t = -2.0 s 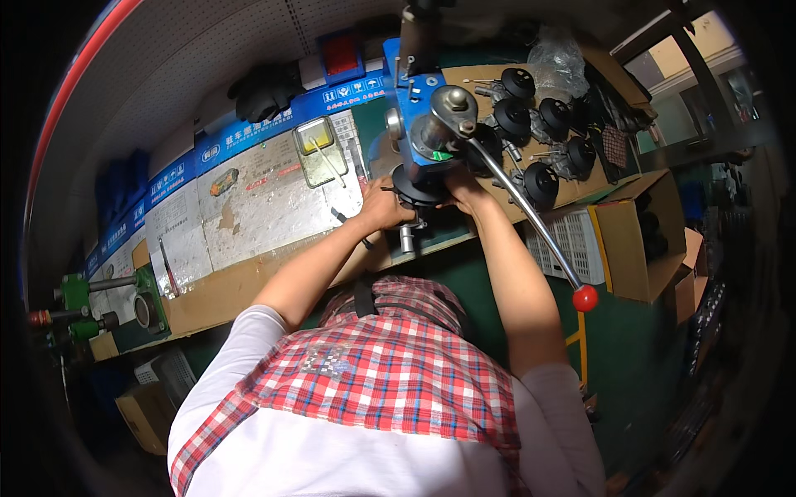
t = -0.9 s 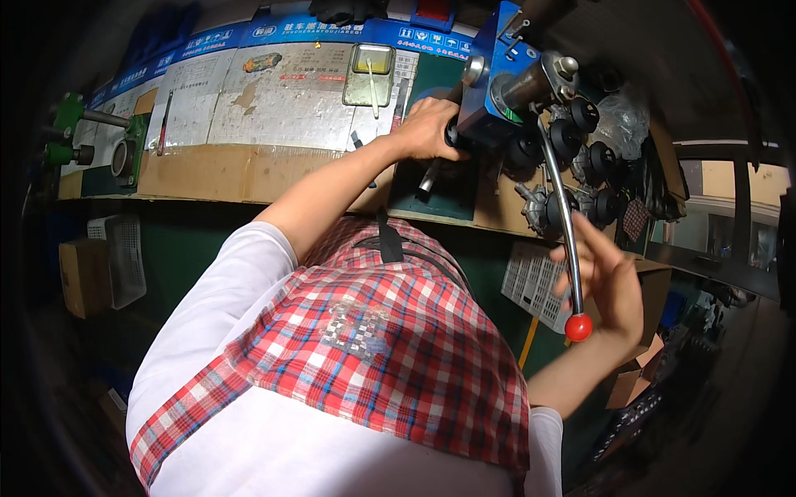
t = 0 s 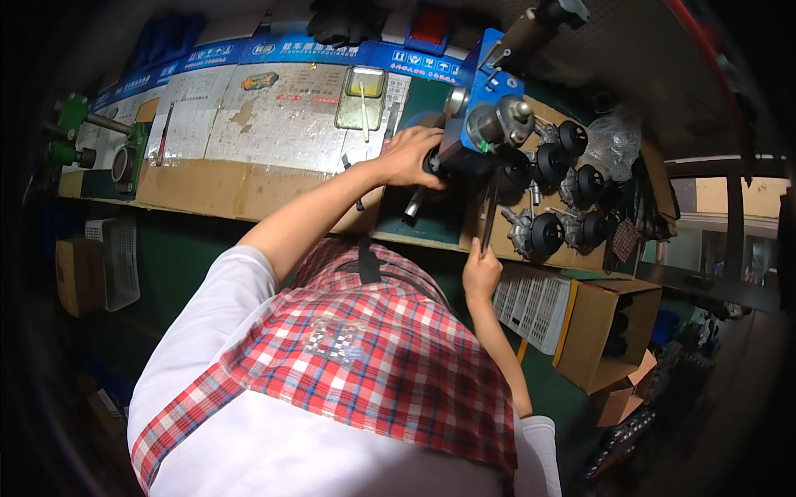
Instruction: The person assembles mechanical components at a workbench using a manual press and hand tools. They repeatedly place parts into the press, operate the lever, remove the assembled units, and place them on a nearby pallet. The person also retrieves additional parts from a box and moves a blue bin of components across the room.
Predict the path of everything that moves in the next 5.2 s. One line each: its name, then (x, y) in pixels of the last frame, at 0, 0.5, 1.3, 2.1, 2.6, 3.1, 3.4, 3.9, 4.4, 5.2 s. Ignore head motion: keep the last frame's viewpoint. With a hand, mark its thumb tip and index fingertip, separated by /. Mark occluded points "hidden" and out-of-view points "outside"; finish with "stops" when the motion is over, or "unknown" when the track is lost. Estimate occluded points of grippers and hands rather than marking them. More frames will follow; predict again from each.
metal blower assembly with black fan: (438, 163) (428, 159) (358, 168) (269, 125) (266, 132) (246, 136) (268, 139) (284, 118) stops
steel press lever with red knob: (489, 211) (484, 199) (541, 251) stops
left hand: (438, 186)/(440, 141) (433, 153)/(424, 153) (352, 163)/(344, 142) (262, 107)/(285, 90) (240, 122)/(291, 94) (240, 122)/(289, 106) (282, 135)/(303, 110) (280, 114)/(299, 89) (277, 107)/(298, 91) (268, 117)/(294, 94)
right hand: (477, 240)/(476, 248) (471, 228)/(470, 235) (363, 166)/(376, 166) (272, 183)/(310, 113) (259, 175)/(325, 108) (268, 114)/(251, 73) (274, 113)/(268, 80) (278, 166)/(356, 86) (341, 142)/(396, 114) (336, 145)/(377, 123)

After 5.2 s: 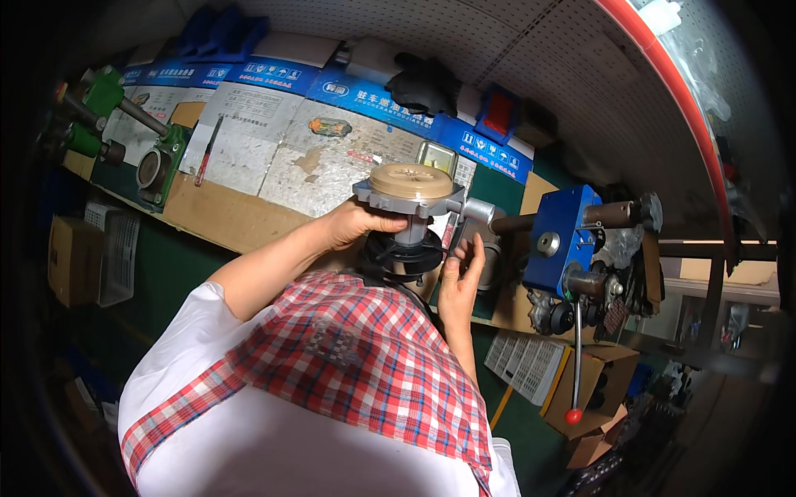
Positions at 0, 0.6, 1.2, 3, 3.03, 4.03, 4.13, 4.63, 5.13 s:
metal blower assembly with black fan: (407, 227) (409, 224) (413, 257) (467, 441) (479, 442) (572, 362) (569, 375) (532, 422) (467, 472)
metal blower assembly with black fan: (556, 317) (556, 317) hidden (561, 333) (556, 340) (578, 327) (571, 321) (540, 314) (537, 394)
metal blower assembly with black fan: (592, 309) (592, 309) (592, 309) (592, 309) (592, 309) (586, 332) (583, 345) (556, 401) (490, 470)
metal blower assembly with black fan: hidden hidden hidden (534, 251) (534, 251) (532, 259) (528, 256) (515, 247) (548, 324)
left hand: (404, 226)/(417, 198) (421, 227)/(423, 201) (417, 230)/(416, 250) (531, 304)/(524, 299) (529, 307)/(521, 301) (537, 292)/(532, 264) (534, 287)/(526, 261) (521, 279)/(517, 258) (541, 358)/(551, 336)
right hand: (448, 257)/(476, 237) (447, 261)/(473, 237) (406, 286)/(448, 254) (475, 443)/(486, 443) (488, 441)/(500, 440) (575, 353)/(582, 340) (572, 368)/(578, 353) (536, 415)/(545, 409) (471, 468)/(477, 471)

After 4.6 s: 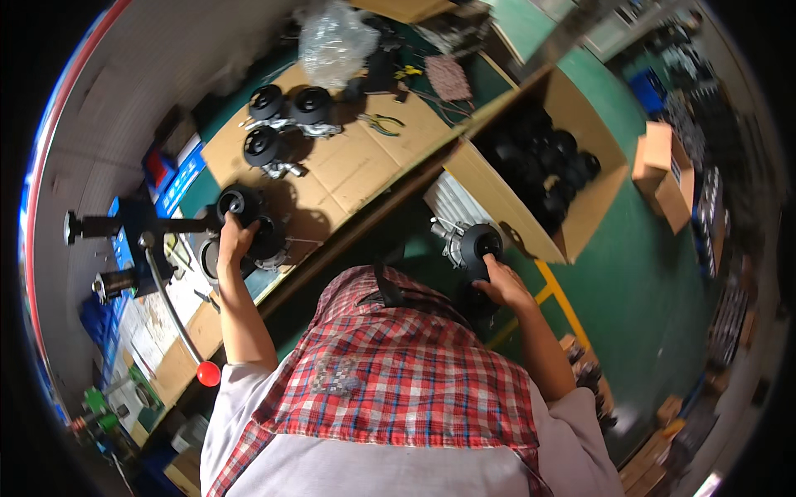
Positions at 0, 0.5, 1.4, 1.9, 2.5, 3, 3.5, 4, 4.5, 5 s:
metal blower assembly with black fan: (476, 298) (491, 393) (444, 461) (462, 484) (510, 486) (516, 495) outside outside hidden hidden
metal blower assembly with black fan: (265, 239) (331, 280) (574, 376) (584, 414) (559, 445) (558, 456) (554, 457) (556, 454) hidden hidden
metal blower assembly with black fan: (480, 246) (521, 369) (455, 479) outside (523, 489) (532, 493) (532, 493) (532, 493) hidden hidden
metal blower assembly with black fan: (239, 206) (304, 221) (601, 356) (607, 401) (583, 426) (564, 459) (548, 468) (545, 465) hidden hidden
left hand: (255, 222)/(237, 217) (327, 261)/(308, 231) (586, 372)/(600, 356) (592, 412)/(606, 402) (568, 442)/(582, 433) (560, 455)/(566, 456) (557, 459)/(548, 463) (560, 456)/(553, 462) (570, 409)/(572, 407) (376, 365)/(375, 352)
right hand: (476, 285)/(487, 264) (495, 384)/(512, 379) (449, 465)/(442, 473) (466, 487)/(460, 494) (511, 487)/(515, 488) (516, 495)/outside (473, 493)/(477, 494) (475, 478)/(477, 476) (507, 472)/(509, 470) (548, 403)/(549, 395)

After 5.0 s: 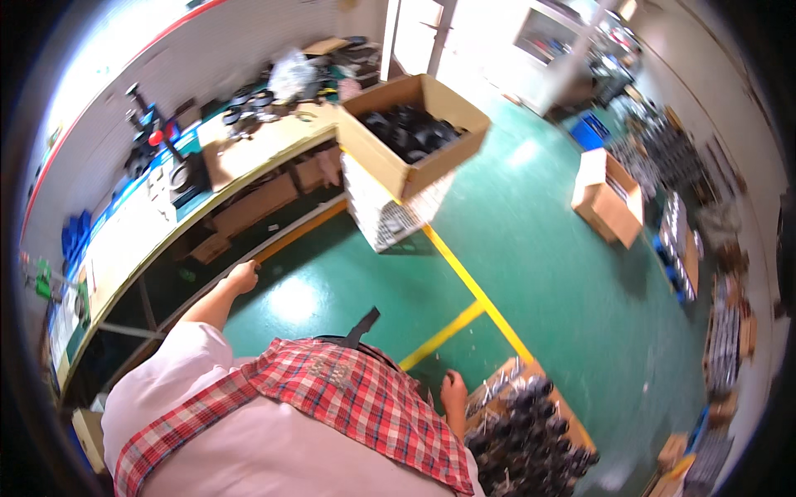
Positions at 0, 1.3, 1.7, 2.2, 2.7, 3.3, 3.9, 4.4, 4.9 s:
metal blower assembly with black fan: hidden (236, 130) (239, 136) (222, 156) (240, 164) (301, 223) (435, 327) (494, 391) (510, 443)
metal blower assembly with black fan: hidden (247, 109) (251, 110) (255, 112) (314, 142) (394, 405) outside outside outside
metal blower assembly with black fan: hidden (272, 113) (264, 111) (266, 113) (313, 156) (347, 408) (357, 491) outside outside
left hand: (253, 274)/(257, 267) (233, 137)/(238, 147) (234, 136)/(233, 145) (216, 156)/(215, 165) (233, 164)/(228, 167) (295, 214)/(298, 213) (435, 316)/(432, 312) (496, 389)/(497, 377) (512, 443)/(514, 432)
right hand: (447, 375)/(451, 368) (272, 107)/(277, 101) (256, 110)/(256, 104) (262, 111)/(261, 106) (315, 156)/(319, 142) (351, 406)/(379, 412) (364, 494)/outside outside outside

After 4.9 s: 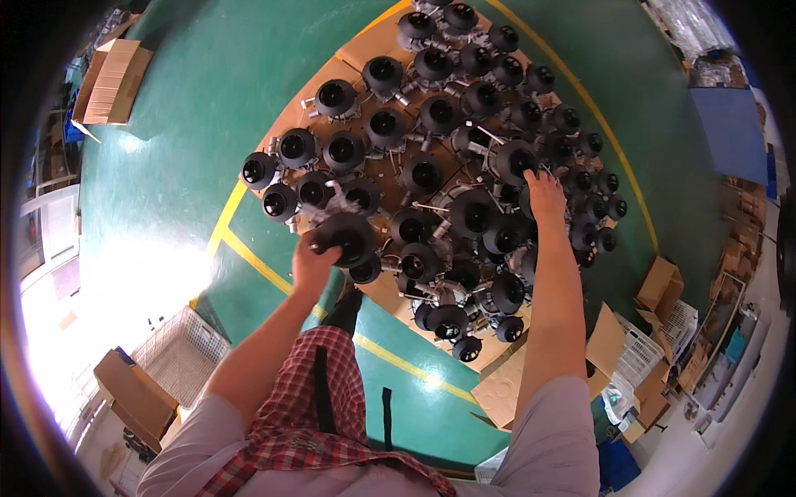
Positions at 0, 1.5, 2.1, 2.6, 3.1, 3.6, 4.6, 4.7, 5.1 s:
left hand: (337, 250)/(325, 234) (368, 371)/(367, 362) (464, 419)/(466, 412) (527, 481)/(529, 476) (536, 443)/(537, 437) (592, 427)/(593, 422) (622, 429)/(622, 426) (625, 430)/(625, 427) (626, 448)/(626, 446)
right hand: (537, 185)/(532, 176) (360, 475)/(361, 472) (339, 440)/(338, 435) outside (478, 496)/(478, 495) (561, 484)/(561, 481) (547, 491)/(552, 485) (546, 490)/(549, 484) (544, 485)/(546, 480)

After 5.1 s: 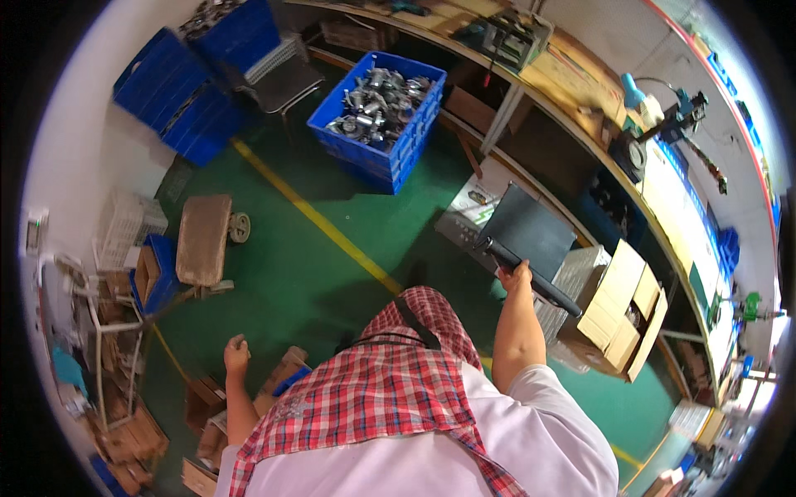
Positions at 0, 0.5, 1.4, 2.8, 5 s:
black chair with metal frame: (526, 242) (526, 242) (499, 265) (500, 265) (516, 179)
left hand: (244, 342)/(244, 339) (266, 250)/(266, 246) (322, 174)/(323, 172) (354, 151)/(356, 148) (404, 129)/(405, 128)
right hand: (525, 261)/(513, 265) (523, 275)/(518, 278) (483, 308)/(474, 311) (469, 306)/(457, 312) (531, 122)/(534, 123)

